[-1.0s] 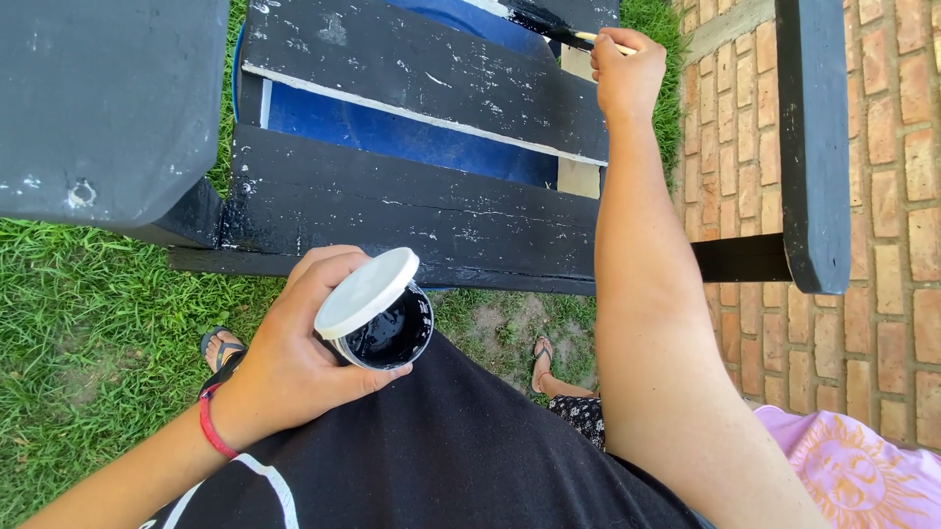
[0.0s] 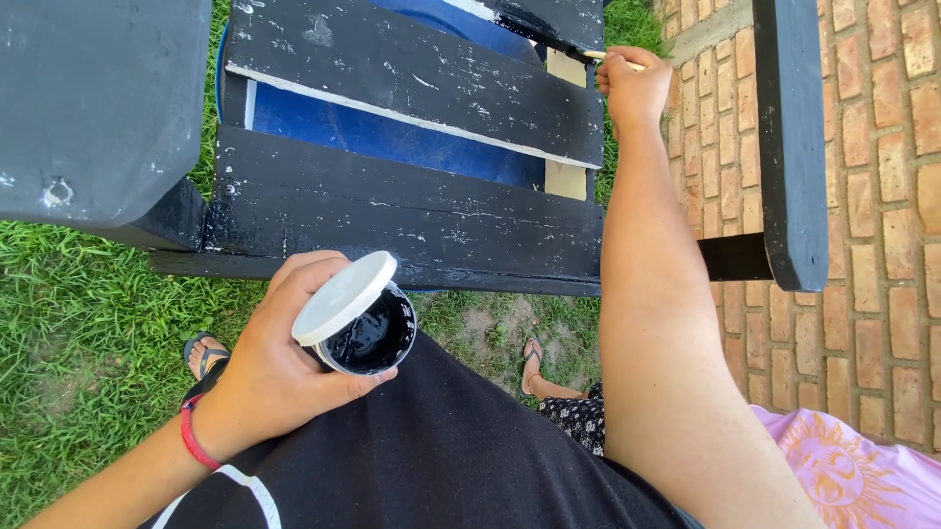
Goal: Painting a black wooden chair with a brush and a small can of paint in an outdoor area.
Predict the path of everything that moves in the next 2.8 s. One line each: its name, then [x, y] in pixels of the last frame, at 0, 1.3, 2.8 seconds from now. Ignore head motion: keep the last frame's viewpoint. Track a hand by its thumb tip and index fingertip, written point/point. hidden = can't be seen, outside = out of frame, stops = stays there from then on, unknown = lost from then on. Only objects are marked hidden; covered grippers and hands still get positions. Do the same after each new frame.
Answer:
paintbrush with wooden handle: [585, 54] [623, 71] [590, 58]
right hand: [612, 63]/[605, 52] [636, 74]/[629, 68] [617, 63]/[612, 59]

